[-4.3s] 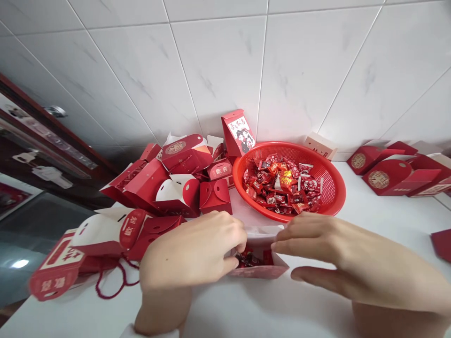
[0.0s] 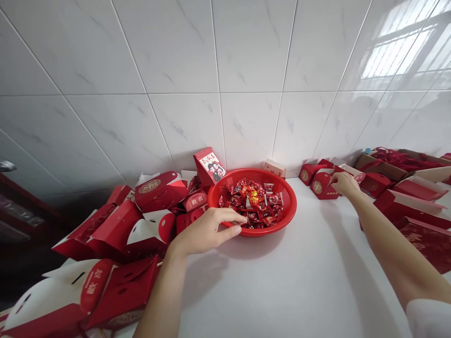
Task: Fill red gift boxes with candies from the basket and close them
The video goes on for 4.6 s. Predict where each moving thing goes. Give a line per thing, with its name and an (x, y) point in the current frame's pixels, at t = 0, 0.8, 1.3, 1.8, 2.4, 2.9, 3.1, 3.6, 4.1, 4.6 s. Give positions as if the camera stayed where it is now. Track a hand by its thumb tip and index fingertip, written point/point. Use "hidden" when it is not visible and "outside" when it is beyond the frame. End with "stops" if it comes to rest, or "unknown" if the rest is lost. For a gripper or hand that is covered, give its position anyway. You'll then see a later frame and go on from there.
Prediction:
red gift box with rounded flaps: (326, 184) (262, 299) (234, 274) (252, 307) (243, 281) (237, 280) (237, 281) (236, 270) stops
left hand: (243, 228)/(251, 223) (245, 222)/(252, 220) (231, 262)/(230, 270) (229, 275)/(244, 253) (234, 255)/(237, 245) (216, 275)/(228, 245) (216, 276)/(228, 249) (223, 251)/(231, 239) (235, 220)/(240, 211) (237, 205)/(241, 200)
right hand: (324, 170)/(325, 168) (271, 272)/(276, 290) (236, 331)/(249, 318) (252, 298)/(243, 303) (261, 264)/(258, 263) (256, 256)/(252, 251) (257, 255)/(253, 250) (260, 239)/(254, 242) (276, 203)/(264, 195) (263, 190)/(261, 187)

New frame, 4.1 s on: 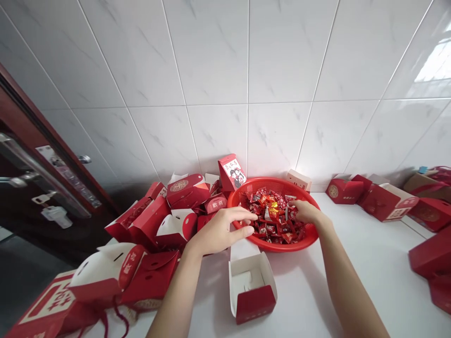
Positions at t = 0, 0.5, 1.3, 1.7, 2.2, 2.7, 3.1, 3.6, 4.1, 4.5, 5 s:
red candy packet with white ends: hidden hidden hidden (276, 205) (273, 196) (264, 205) (246, 190) (244, 189) (247, 191) (247, 192) (249, 194)
yellow and red wrapped candy: (273, 208) (273, 208) (273, 208) (273, 208) (273, 208) (273, 208) (273, 208) (277, 202) (292, 192) (291, 195) (289, 200)
left hand: (255, 229)/(260, 220) (257, 213)/(261, 209) (259, 207)/(255, 209) (257, 207)/(255, 207) (255, 210)/(260, 205) (264, 209)/(260, 224) (244, 192)/(231, 208) (242, 190)/(232, 207) (244, 193)/(240, 204) stops
right hand: (298, 217)/(285, 206) (285, 202)/(284, 198) (285, 226)/(282, 223) (277, 204)/(273, 203) (276, 195)/(271, 191) (264, 205)/(261, 200) (282, 201)/(282, 198) (275, 211)/(278, 205) (297, 199)/(293, 196) (293, 201)/(289, 194) (288, 240)/(285, 229)

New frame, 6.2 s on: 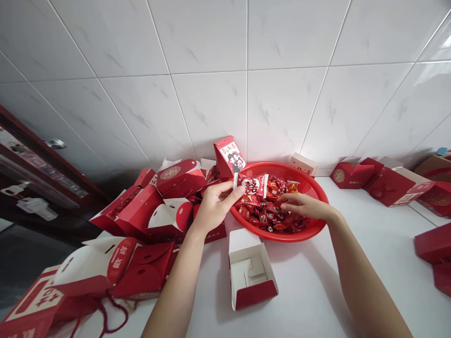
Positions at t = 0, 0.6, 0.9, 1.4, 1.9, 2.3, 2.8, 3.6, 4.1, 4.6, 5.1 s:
red candy packet with white ends: (252, 186) (253, 186) (253, 186) (246, 183) (242, 182) (239, 180) (254, 189) (254, 185) (254, 183) stops
red candy with black emblem: hidden hidden hidden hidden hidden (285, 191) (273, 192) (266, 194) (260, 192) (257, 190) (256, 190)
left hand: (248, 187)/(242, 199) (248, 189)/(242, 201) (248, 189)/(244, 199) (243, 185)/(236, 198) (237, 183)/(229, 198) (236, 182)/(218, 199) (251, 191)/(236, 205) (252, 189)/(241, 206) (248, 187)/(234, 204) (245, 186)/(230, 202) (245, 185)/(229, 201)
right hand: (280, 206)/(277, 208) (288, 205)/(284, 210) (281, 211)/(284, 211) (285, 204)/(290, 204) (282, 196)/(285, 198) (283, 193)/(285, 195) (277, 194)/(273, 183) (281, 188)/(278, 191) (294, 222)/(286, 221) (297, 224)/(290, 219) (280, 207)/(283, 196)

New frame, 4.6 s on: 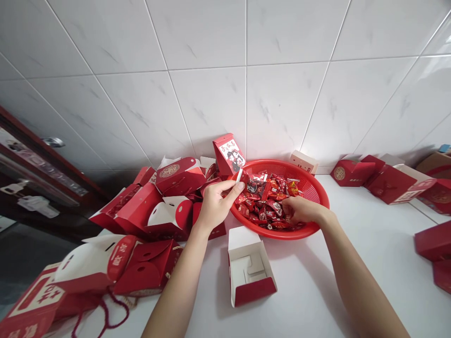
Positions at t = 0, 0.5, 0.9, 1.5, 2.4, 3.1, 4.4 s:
red candy packet with white ends: (252, 179) (250, 179) (251, 179) (249, 180) (256, 183) (257, 187) (268, 179)
red candy with black emblem: (256, 188) (255, 188) (256, 188) (256, 188) (260, 198) (264, 198) (274, 192)
orange wrapped candy: hidden (281, 196) (278, 194) (281, 184) (282, 189) (283, 197) (294, 191)
left hand: (243, 184)/(229, 200) (243, 183)/(228, 199) (243, 183)/(227, 199) (243, 184)/(228, 200) (252, 191)/(237, 208) (257, 197)/(256, 204) (250, 199)/(249, 180)
right hand: (297, 222)/(289, 217) (279, 205)/(282, 194) (281, 202)/(282, 191) (281, 192)/(280, 180) (264, 194)/(266, 181) (263, 202)/(263, 197) (269, 196)/(269, 186)

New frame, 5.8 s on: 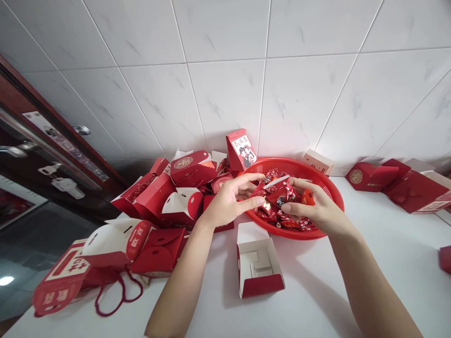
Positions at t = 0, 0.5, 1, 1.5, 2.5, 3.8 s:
red gift box with rounded flaps: (259, 263) (259, 263) (259, 263) (260, 285) (249, 277) (249, 277)
red candy with gold print: (262, 201) (264, 222) (255, 251) (257, 267) (244, 274) (240, 281)
red candy packet with white ends: (278, 185) (270, 197) (284, 280) (296, 320) (283, 280) (271, 221)
red candy with black emblem: (281, 200) (278, 212) (299, 284) (313, 321) (299, 285) (254, 279)
orange wrapped candy: (307, 198) (302, 208) (314, 260) (326, 308) (319, 268) (301, 221)
left hand: (268, 201)/(266, 177) (260, 219)/(267, 191) (250, 247)/(261, 247) (248, 261)/(254, 272) (243, 259)/(246, 268) (246, 264)/(253, 271)
right hand: (279, 205)/(279, 194) (275, 220)/(271, 205) (315, 301)/(282, 287) outside/(287, 329) (311, 301)/(282, 286) (272, 241)/(271, 227)

